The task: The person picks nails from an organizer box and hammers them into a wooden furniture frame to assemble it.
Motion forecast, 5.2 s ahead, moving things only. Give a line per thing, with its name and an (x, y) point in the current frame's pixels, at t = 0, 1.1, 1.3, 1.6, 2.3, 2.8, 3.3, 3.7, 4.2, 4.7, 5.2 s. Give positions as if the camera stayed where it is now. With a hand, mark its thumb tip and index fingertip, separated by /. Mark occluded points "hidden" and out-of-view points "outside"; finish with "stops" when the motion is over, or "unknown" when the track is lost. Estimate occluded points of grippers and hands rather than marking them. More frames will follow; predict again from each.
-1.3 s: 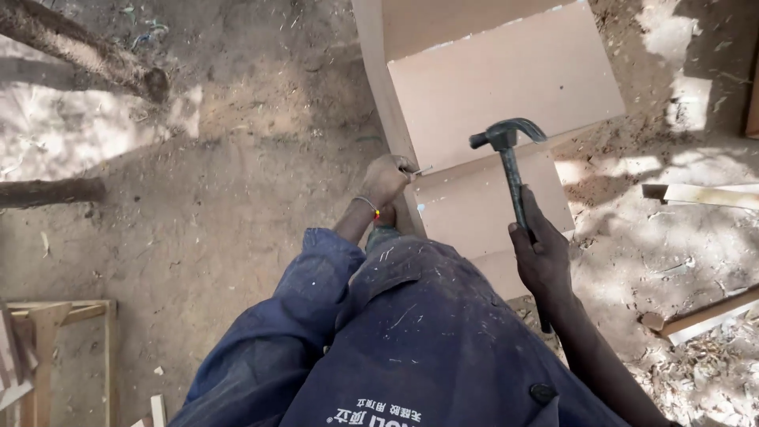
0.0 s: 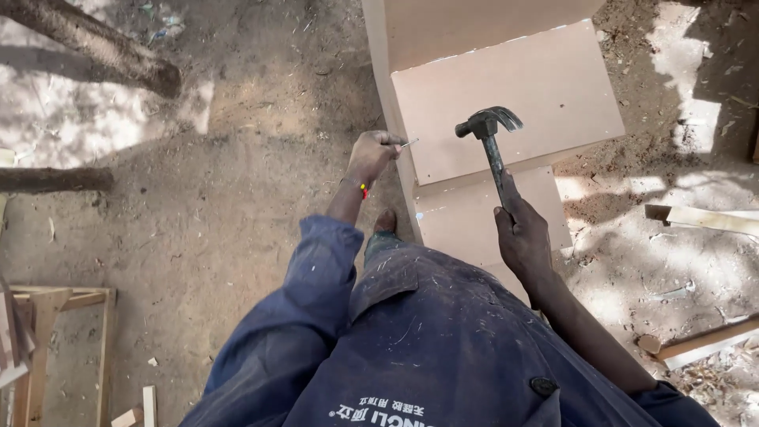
claw hammer: (498, 172) (445, 162) (461, 153) (455, 124) (445, 82) (507, 138) (559, 178) (650, 157) (583, 213) (644, 214) outside
long steel nail: (407, 145) (403, 133) (386, 108) (389, 89) (395, 92) (420, 89) (504, 148) (503, 150) (502, 140) (593, 129) (596, 128)
left hand: (403, 151)/(405, 145) (396, 141)/(403, 142) (387, 117)/(390, 119) (392, 94)/(391, 92) (394, 93)/(396, 87) (417, 98)/(416, 99) (496, 147)/(495, 143) (495, 148)/(494, 145) (497, 140)/(497, 133) (578, 119)/(592, 105) (578, 119)/(596, 107)
right hand: (496, 208)/(498, 198) (452, 195)/(451, 173) (456, 182)/(463, 166) (453, 154)/(457, 132) (440, 123)/(443, 107) (494, 174)/(515, 140) (543, 211)/(567, 179) (610, 200)/(647, 170) (562, 238)/(579, 223) (617, 240)/(655, 217) (741, 192)/outside

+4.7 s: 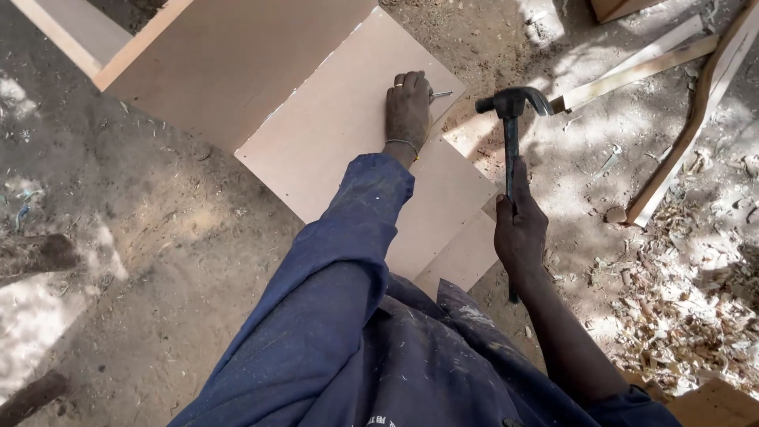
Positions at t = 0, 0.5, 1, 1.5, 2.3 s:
claw hammer: (512, 161) (616, 64) (508, 158) (558, 26) (479, 125)
long steel nail: (440, 95) (441, 94) (422, 72) (421, 65) (392, 44)
left hand: (424, 94)/(426, 76) (423, 95)/(430, 77) (414, 79)/(405, 64) (409, 74)/(400, 50) (380, 54)/(366, 33)
right hand: (505, 196)/(522, 158) (566, 110)/(612, 78) (496, 185)/(501, 166) (539, 55)/(576, 5) (479, 157)/(480, 115)

